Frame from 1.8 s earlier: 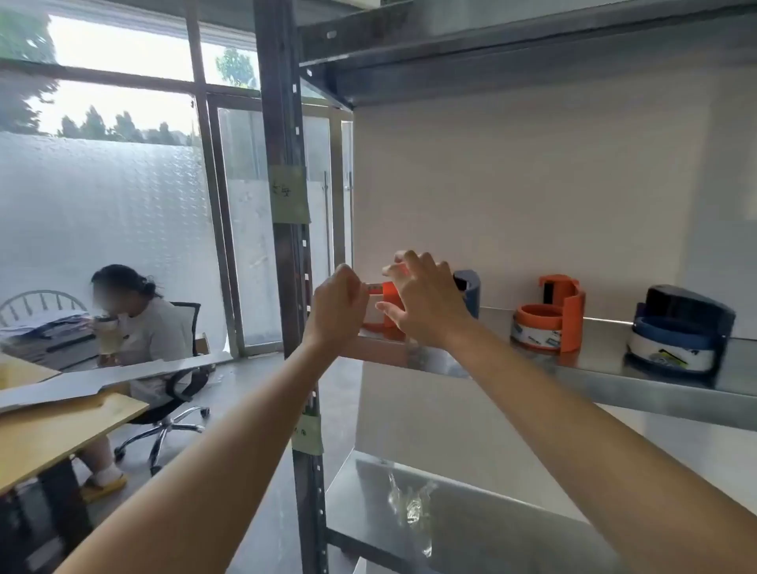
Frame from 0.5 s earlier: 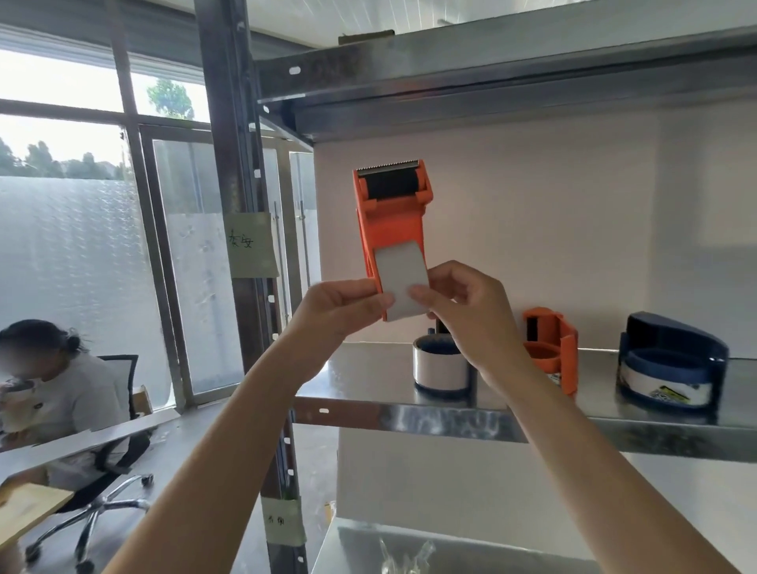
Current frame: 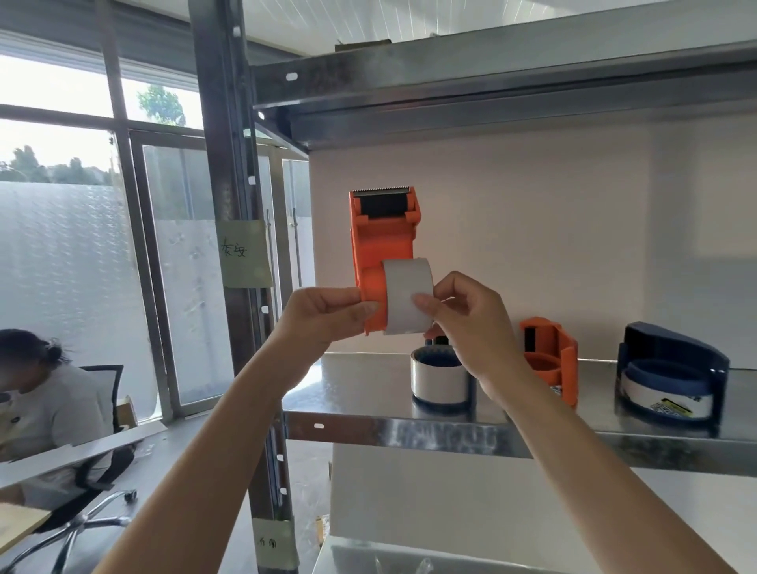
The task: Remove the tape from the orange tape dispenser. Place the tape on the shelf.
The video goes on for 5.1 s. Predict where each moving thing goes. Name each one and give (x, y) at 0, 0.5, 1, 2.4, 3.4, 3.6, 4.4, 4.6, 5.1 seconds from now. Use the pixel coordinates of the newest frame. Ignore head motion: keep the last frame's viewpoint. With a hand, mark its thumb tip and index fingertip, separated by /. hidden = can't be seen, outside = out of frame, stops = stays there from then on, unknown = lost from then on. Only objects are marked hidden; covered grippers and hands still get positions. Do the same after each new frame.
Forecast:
orange tape dispenser: (381, 251) (399, 253) (372, 247) (368, 348) (344, 360) (344, 360) (344, 360) (344, 360) hidden
white tape roll: (408, 296) (433, 299) (504, 282) (513, 289) (476, 299) (485, 299) (506, 331) (580, 358) outside
left hand: (373, 309)/(381, 296) (383, 310)/(385, 295) (356, 290)/(357, 277) (332, 363)/(343, 361) (463, 314)/(463, 297) (477, 317)/(475, 311) (495, 339)/(495, 338) (572, 364)/(569, 362) outside
right hand: (415, 294)/(429, 307) (442, 297)/(453, 311) (508, 278)/(520, 294) (518, 289)/(531, 300) (484, 298)/(496, 313) (492, 300)/(498, 311) (518, 329)/(525, 340) (599, 353)/(604, 369) outside

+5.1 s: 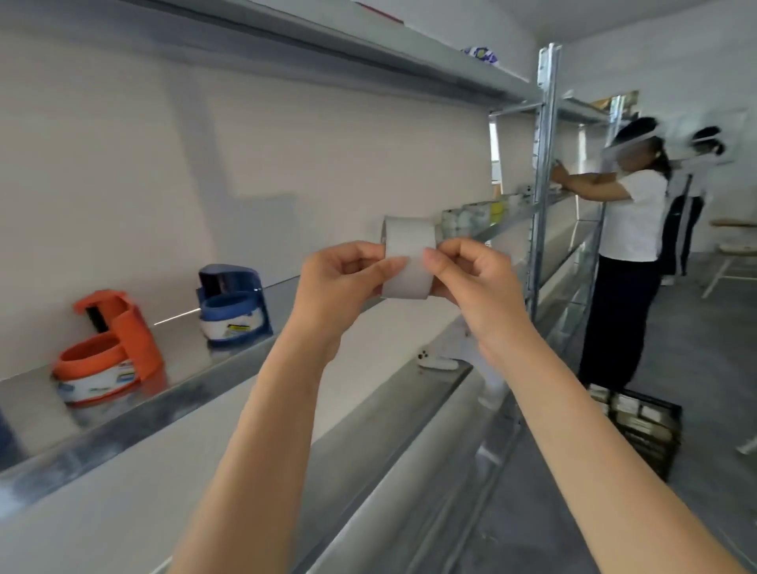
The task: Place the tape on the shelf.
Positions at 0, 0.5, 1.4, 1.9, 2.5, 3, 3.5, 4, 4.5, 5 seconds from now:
white tape roll: (409, 257) (524, 242) (567, 210) (554, 194) (545, 192) (544, 180) (532, 177) (525, 178) stops
clear tape roll with printed core: hidden hidden hidden hidden hidden hidden (526, 196) (526, 196) (504, 201) (503, 200)
left hand: (400, 263)/(397, 264) (512, 245)/(503, 245) (555, 212)/(547, 210) (548, 200)/(541, 199) (536, 197)/(535, 196) (535, 184)/(536, 183) (522, 180)/(522, 179) (516, 182)/(519, 181) (512, 178)/(516, 176) (516, 180)/(512, 180)
right hand: (423, 253)/(423, 264) (533, 242)/(528, 245) (570, 211)/(569, 212) (556, 197)/(555, 198) (545, 195)/(545, 195) (540, 182)/(537, 183) (526, 179)/(528, 179) (519, 181)/(520, 181) (507, 201)/(508, 203) (506, 201)/(504, 201)

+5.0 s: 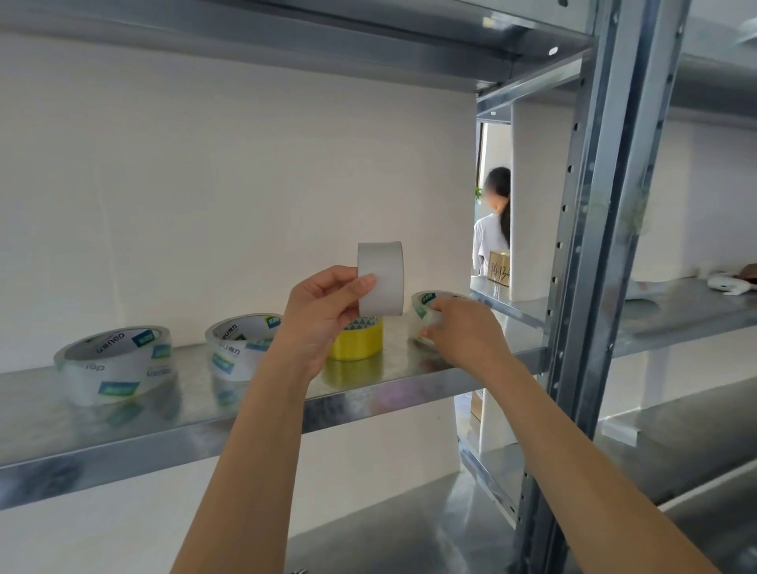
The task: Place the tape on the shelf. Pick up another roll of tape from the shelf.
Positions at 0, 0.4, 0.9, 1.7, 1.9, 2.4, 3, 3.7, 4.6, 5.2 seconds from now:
white tape roll: (380, 279) (388, 280) (423, 285) (436, 316) (436, 316) (436, 316) (436, 316) hidden hidden hidden
clear tape roll with printed core: (435, 316) (464, 237) (497, 239) (522, 256) (498, 254) (332, 271) (45, 330) hidden hidden hidden
left hand: (370, 282)/(368, 279) (379, 283)/(379, 281) (424, 296)/(425, 283) (480, 234)/(484, 216) (484, 278)/(481, 252) (311, 276)/(310, 264) outside/(1, 331) unknown
right hand: (427, 323)/(432, 318) (474, 248)/(467, 235) (510, 254)/(499, 245) (531, 270)/(523, 260) (508, 269)/(500, 258) (343, 280)/(330, 276) (70, 329)/(46, 325) unknown

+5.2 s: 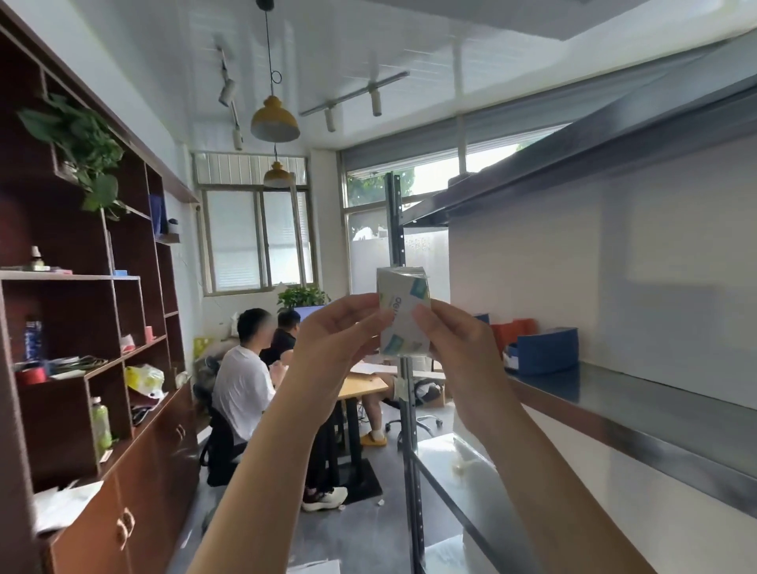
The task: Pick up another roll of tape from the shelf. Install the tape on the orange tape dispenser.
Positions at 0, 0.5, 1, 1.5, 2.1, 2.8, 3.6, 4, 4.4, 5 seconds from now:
orange tape dispenser: (430, 326) (430, 326) (430, 326) (430, 326) (430, 326) (430, 326) (413, 291) (404, 263) (408, 271) (411, 273)
clear tape roll with printed core: (403, 311) (386, 268) (396, 274) (399, 273) (405, 278) (409, 281) (417, 283) (411, 273) (419, 274) (413, 284)
left hand: (386, 319)/(388, 303) (373, 271)/(378, 266) (386, 277)/(391, 273) (391, 274)/(394, 273) (395, 280)/(406, 279) (416, 304)/(422, 297) (421, 301)/(415, 279) (415, 285)/(406, 259) (419, 288)/(408, 257) (409, 266)/(424, 273)
right hand: (413, 307)/(403, 300) (394, 264)/(388, 261) (403, 269)/(397, 268) (403, 269)/(398, 268) (406, 277)/(406, 275) (413, 280)/(406, 278) (420, 281)/(414, 280) (411, 271)/(412, 270) (418, 273)/(419, 270) (411, 288)/(416, 279)

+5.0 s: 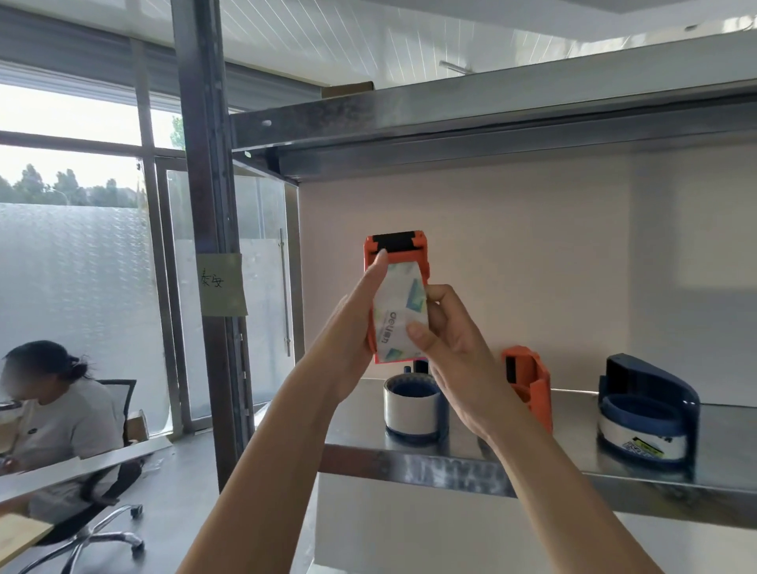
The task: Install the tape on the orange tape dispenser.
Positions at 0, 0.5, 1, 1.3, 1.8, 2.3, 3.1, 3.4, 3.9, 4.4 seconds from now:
orange tape dispenser: (396, 278) (418, 258) (409, 275) (403, 285) (338, 321) (323, 374) (364, 389) (368, 389) (324, 368) (350, 355)
clear tape roll with printed core: (400, 311) (418, 300) (414, 317) (410, 336) (337, 376) (311, 444) (351, 461) (348, 457) (250, 440) (313, 430)
left hand: (395, 257)/(428, 278) (444, 309)/(447, 284) (441, 338)/(446, 319) (438, 370)/(444, 346) (385, 414)/(380, 384) (368, 458)/(363, 462) (388, 486)/(382, 483) (382, 494)/(371, 501) (228, 395)/(270, 421) (270, 369)/(276, 437)
right hand: (402, 321)/(400, 296) (428, 316)/(426, 293) (435, 338)/(437, 301) (425, 347)/(426, 340) (351, 364)/(342, 363) (333, 297)/(327, 303) (412, 207)/(411, 215) (428, 244)/(427, 246) (415, 323)/(421, 340) (388, 324)/(377, 309)

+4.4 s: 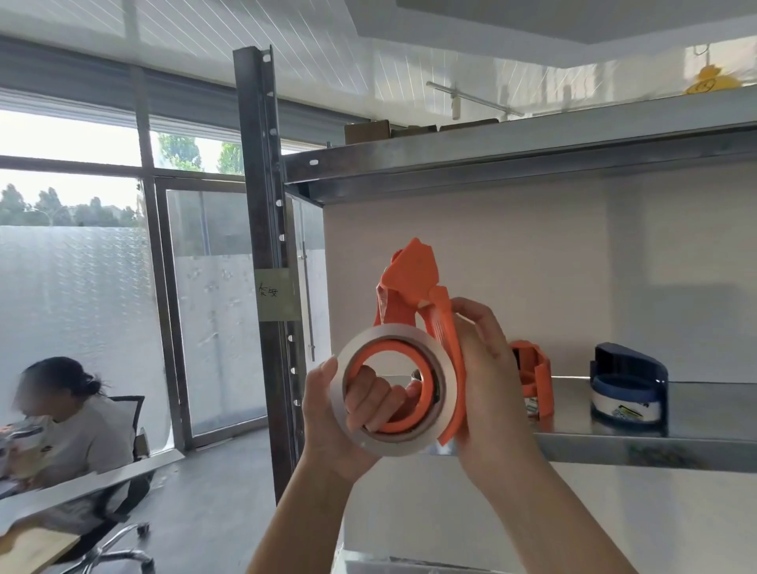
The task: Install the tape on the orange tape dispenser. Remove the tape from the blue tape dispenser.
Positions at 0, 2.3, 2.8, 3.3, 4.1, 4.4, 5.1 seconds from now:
orange tape dispenser: (414, 337) (371, 319) (354, 304) (369, 338) (368, 378) stops
clear tape roll with printed core: (394, 389) (362, 360) (341, 337) (355, 358) (353, 391) stops
left hand: (359, 349)/(372, 394) (325, 383)/(329, 342) (310, 318)/(325, 314) (341, 342)/(347, 337) (339, 370)/(341, 367) (344, 366)/(328, 353) (425, 344)/(418, 344)
right hand: (440, 314)/(432, 304) (441, 358)/(405, 365) (365, 348)/(368, 311) (378, 339)/(366, 338) (373, 360)/(370, 365) (372, 358)/(369, 366) (451, 347)/(467, 332)

